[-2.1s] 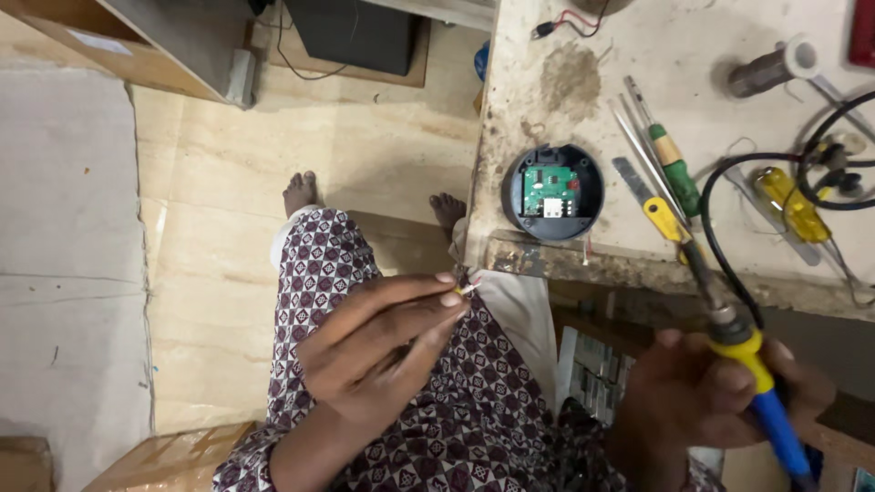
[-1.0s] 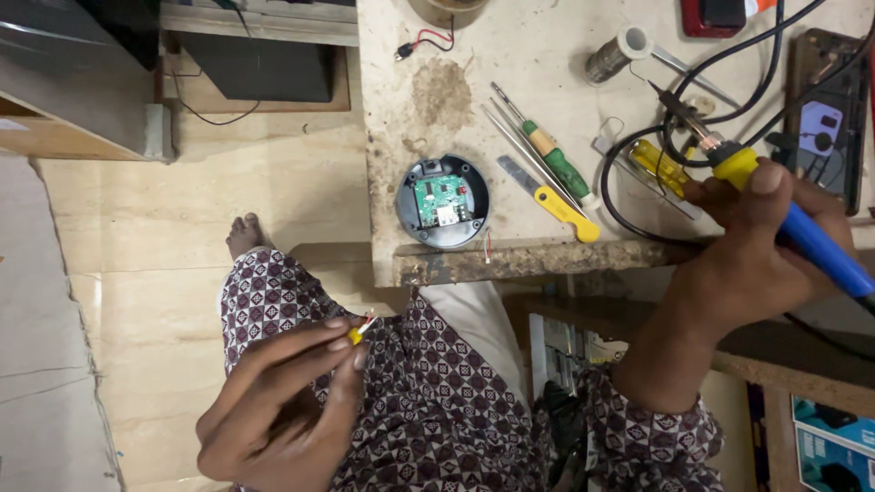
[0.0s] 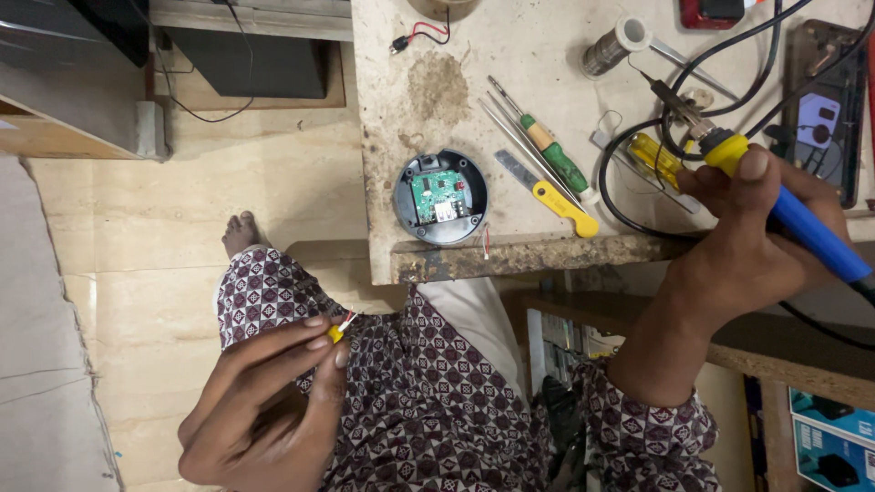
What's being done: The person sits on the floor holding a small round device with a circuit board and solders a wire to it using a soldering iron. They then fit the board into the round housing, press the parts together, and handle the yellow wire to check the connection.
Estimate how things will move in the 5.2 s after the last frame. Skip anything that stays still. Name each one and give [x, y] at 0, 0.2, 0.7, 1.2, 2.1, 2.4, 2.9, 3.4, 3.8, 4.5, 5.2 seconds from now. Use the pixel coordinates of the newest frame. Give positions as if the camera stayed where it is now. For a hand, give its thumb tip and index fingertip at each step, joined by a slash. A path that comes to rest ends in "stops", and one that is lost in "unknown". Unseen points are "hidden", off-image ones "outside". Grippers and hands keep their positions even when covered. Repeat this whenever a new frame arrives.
blue and yellow soldering iron: [731, 154] [735, 156] [726, 157] [711, 163] [690, 176] [767, 240] [550, 351] [405, 314] [358, 302] [357, 301] [237, 283]
short yellow cable with stripped wires: [338, 333] [335, 335] [322, 340] [296, 354] [257, 370] [216, 386] [115, 366] [99, 279] [70, 248] [102, 240] [99, 236]
left hand: [339, 350]/[324, 338] [337, 352]/[323, 343] [323, 349]/[301, 341] [294, 366]/[273, 360] [258, 384]/[233, 376] [217, 402]/[187, 390] [120, 381]/[92, 375] [111, 299]/[81, 279] [94, 260]/[44, 230] [121, 248]/[82, 229] [117, 246]/[81, 224]
right hand: [757, 162]/[761, 169] [760, 161]/[762, 171] [753, 163]/[754, 170] [739, 174]/[747, 178] [723, 188]/[727, 193] [818, 264]/[755, 263] [510, 350]/[546, 386] [367, 306]/[422, 265] [353, 267]/[370, 287] [359, 295]/[372, 309] [251, 284]/[226, 249]

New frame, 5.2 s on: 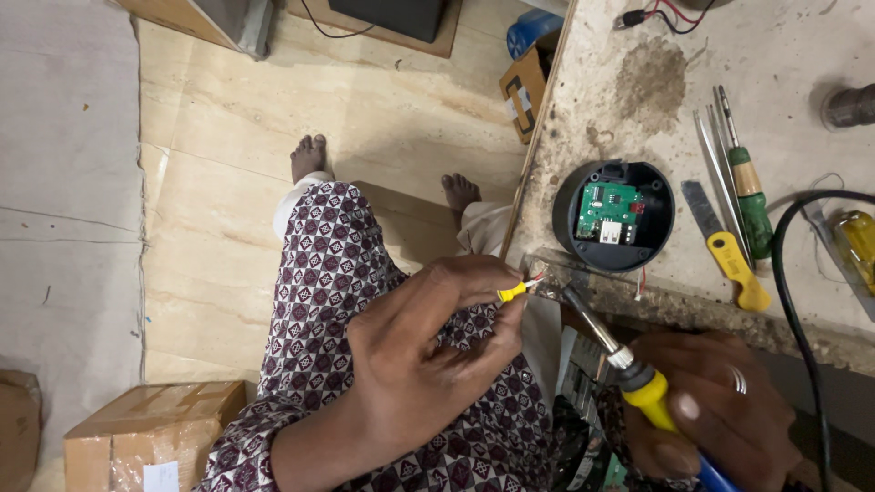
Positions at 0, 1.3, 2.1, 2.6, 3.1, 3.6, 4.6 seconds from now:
blue and yellow soldering iron: [648, 392] [659, 406] [658, 405] [657, 403] [664, 408] [679, 418] [689, 422]
short yellow cable with stripped wires: [514, 291] [526, 309] [531, 306] [536, 303] [540, 305] [547, 306] [560, 307]
left hand: [521, 303]/[508, 277] [532, 320]/[522, 299] [534, 317]/[519, 302] [536, 315]/[523, 300] [541, 317]/[527, 301] [547, 321]/[532, 304] [556, 324]/[541, 307]
right hand: [633, 383]/[677, 366] [660, 425]/[690, 393] [649, 414]/[682, 394] [675, 407]/[680, 387] [654, 408]/[705, 400] [669, 409]/[698, 396] [694, 406]/[702, 394]

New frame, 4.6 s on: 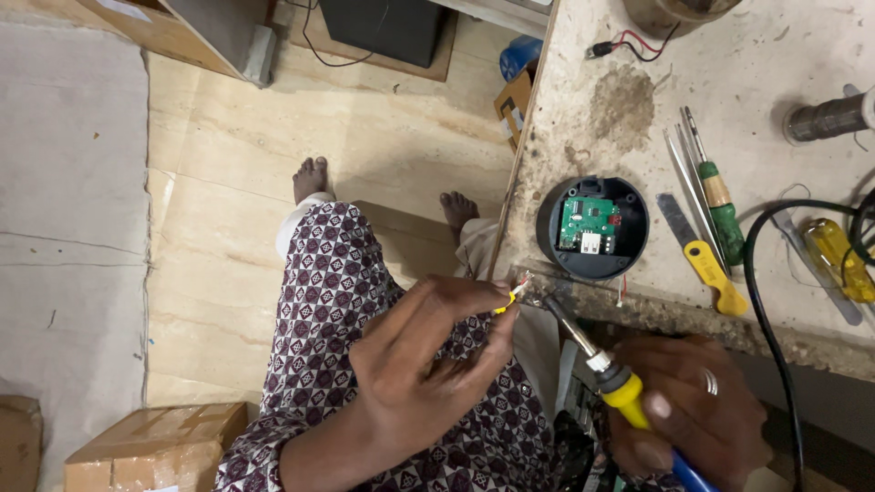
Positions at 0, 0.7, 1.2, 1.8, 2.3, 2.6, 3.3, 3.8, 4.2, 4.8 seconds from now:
blue and yellow soldering iron: [623, 394] [672, 406] [659, 413] [653, 408] [636, 401] [640, 400] [636, 400] [640, 404] stops
right hand: [631, 382]/[629, 369] [716, 413]/[676, 390] [698, 432]/[688, 405] [659, 423]/[657, 389] [637, 415]/[666, 395] [641, 408]/[665, 383] [645, 413]/[666, 389] [653, 417]/[650, 393] [640, 415]/[664, 394] [644, 415]/[655, 393]

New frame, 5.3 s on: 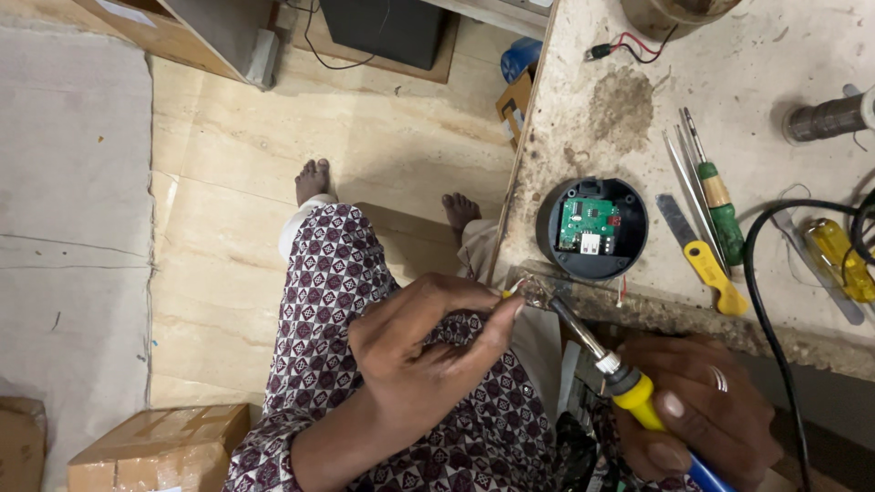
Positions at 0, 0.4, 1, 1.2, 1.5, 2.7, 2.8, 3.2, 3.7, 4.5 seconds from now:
blue and yellow soldering iron: [634, 394] [622, 392] [627, 394] [626, 393] [620, 394] [625, 395] [632, 396] [626, 397] [619, 404] [626, 398]
left hand: [514, 301]/[487, 300] [509, 306]/[484, 302] [514, 306]/[488, 302] [514, 309]/[489, 305] [515, 310]/[486, 307] [521, 310]/[495, 306] [523, 311]/[497, 307] [519, 315]/[493, 311] [512, 319]/[480, 317] [518, 314]/[488, 308]
right hand: [619, 403]/[654, 372] [638, 407]/[633, 386] [620, 411]/[644, 388] [632, 403]/[637, 378] [617, 412]/[648, 389] [618, 409]/[664, 389] [617, 413]/[663, 387] [621, 424]/[647, 394] [626, 412]/[645, 390] [620, 407]/[659, 391]

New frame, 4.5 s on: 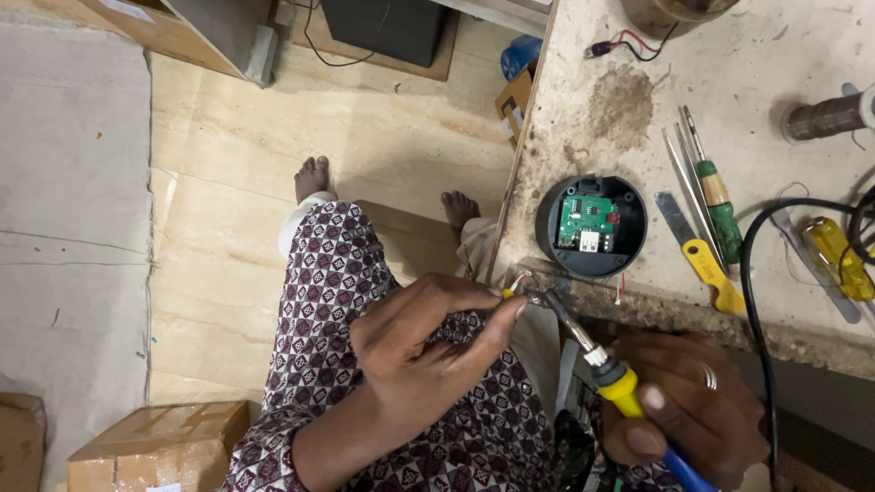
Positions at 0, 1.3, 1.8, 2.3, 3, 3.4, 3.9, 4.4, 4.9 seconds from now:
blue and yellow soldering iron: [619, 387] outside outside outside outside outside outside outside [679, 465]
short yellow cable with stripped wires: [509, 291] [583, 322] [598, 328] [601, 325] [600, 328] [598, 330] [591, 348] [549, 377] [491, 317]
left hand: [514, 304]/[485, 298] [576, 331]/[560, 314] [592, 335]/[576, 327] [592, 336]/[574, 323] [593, 339]/[573, 328] [591, 337]/[574, 325] [578, 358]/[565, 343] [541, 389]/[519, 376] [496, 334]/[462, 322]
right hand: [614, 395]/[651, 380] outside outside outside outside outside outside outside [703, 480]/[727, 451]

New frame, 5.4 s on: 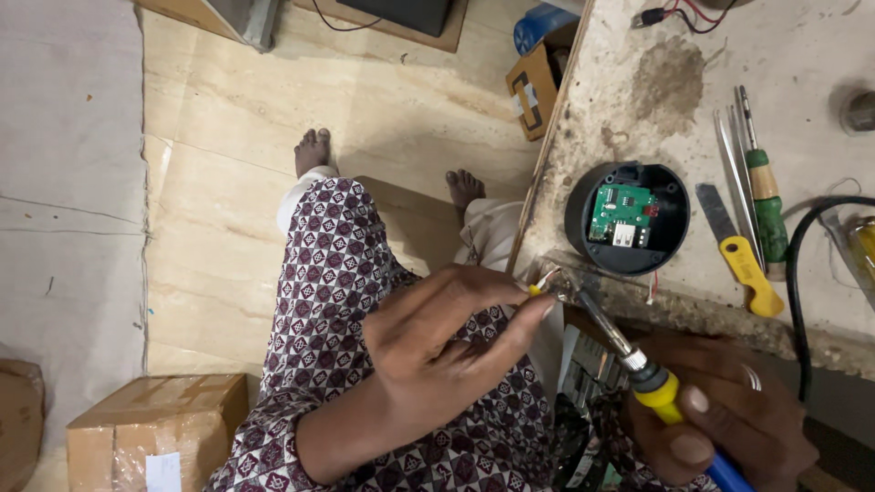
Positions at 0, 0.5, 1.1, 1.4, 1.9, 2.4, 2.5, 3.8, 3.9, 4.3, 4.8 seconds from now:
blue and yellow soldering iron: [658, 392] [641, 388] [639, 390] [639, 389] [638, 388] [636, 385] [638, 387] [638, 394] [637, 394] [635, 392] [660, 400]
right hand: [664, 406]/[681, 379] [664, 398]/[671, 372] [664, 390]/[655, 366] [658, 401]/[665, 377] [650, 408]/[663, 385] [646, 394]/[648, 370] [658, 401]/[650, 378] [651, 405]/[660, 382] [653, 404]/[659, 382] [639, 403]/[653, 387] [667, 412]/[696, 384]

